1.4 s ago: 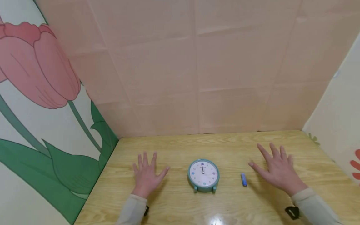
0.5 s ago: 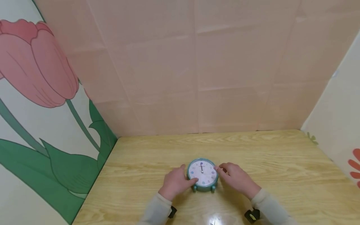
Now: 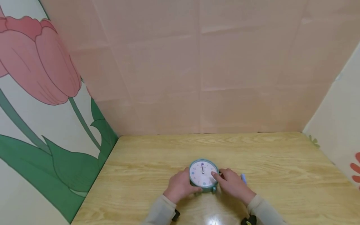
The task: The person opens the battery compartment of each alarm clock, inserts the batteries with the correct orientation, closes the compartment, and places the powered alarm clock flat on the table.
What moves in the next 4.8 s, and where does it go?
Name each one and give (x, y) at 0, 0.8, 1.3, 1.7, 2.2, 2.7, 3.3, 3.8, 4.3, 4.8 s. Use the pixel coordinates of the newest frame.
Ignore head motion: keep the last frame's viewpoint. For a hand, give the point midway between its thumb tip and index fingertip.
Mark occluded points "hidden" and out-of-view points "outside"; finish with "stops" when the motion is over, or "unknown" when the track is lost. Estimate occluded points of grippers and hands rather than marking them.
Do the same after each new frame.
teal round alarm clock: (204, 175) (207, 171) (210, 169) (207, 170) (208, 170) (205, 170) (201, 170) (198, 170) (202, 172) (205, 175)
left hand: (203, 179) (211, 182) (213, 182) (215, 182) (207, 159) (210, 160) (207, 162) (199, 161) (197, 165) (200, 171)
right hand: (221, 173) (225, 163) (223, 161) (218, 163) (218, 163) (211, 166) (208, 172) (213, 175) (220, 172) (223, 173)

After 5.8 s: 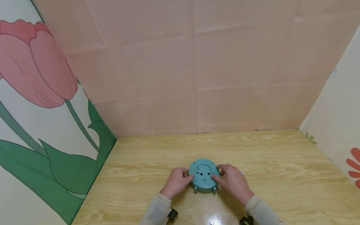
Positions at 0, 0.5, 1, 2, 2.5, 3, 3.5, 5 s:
right hand: (221, 172) (220, 173) (211, 180) (211, 181) (212, 180) (212, 181) (213, 180) (214, 176)

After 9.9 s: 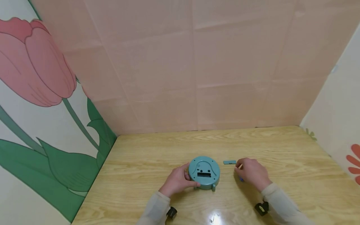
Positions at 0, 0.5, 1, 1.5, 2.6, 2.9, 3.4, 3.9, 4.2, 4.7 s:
blue AA battery: (241, 177) (229, 169) (219, 168) (209, 168) (207, 172) (207, 174) (207, 173) (208, 173) (208, 173) hidden
right hand: (243, 170) (232, 164) (223, 162) (213, 168) (207, 173) (207, 174) (211, 166) (215, 165) stops

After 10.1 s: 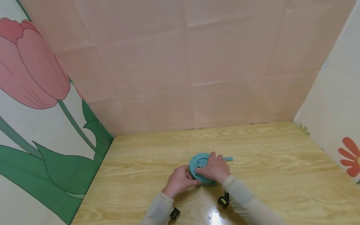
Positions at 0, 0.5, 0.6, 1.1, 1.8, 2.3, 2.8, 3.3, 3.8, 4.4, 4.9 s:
left hand: (205, 179) (205, 179) (204, 177) (204, 179) (204, 179) (204, 180) (205, 179) (205, 179) (204, 178) (202, 175) (200, 170)
right hand: (211, 164) (212, 164) (213, 164) (213, 164) (213, 164) (215, 163) (219, 167) (222, 168) (234, 164) stops

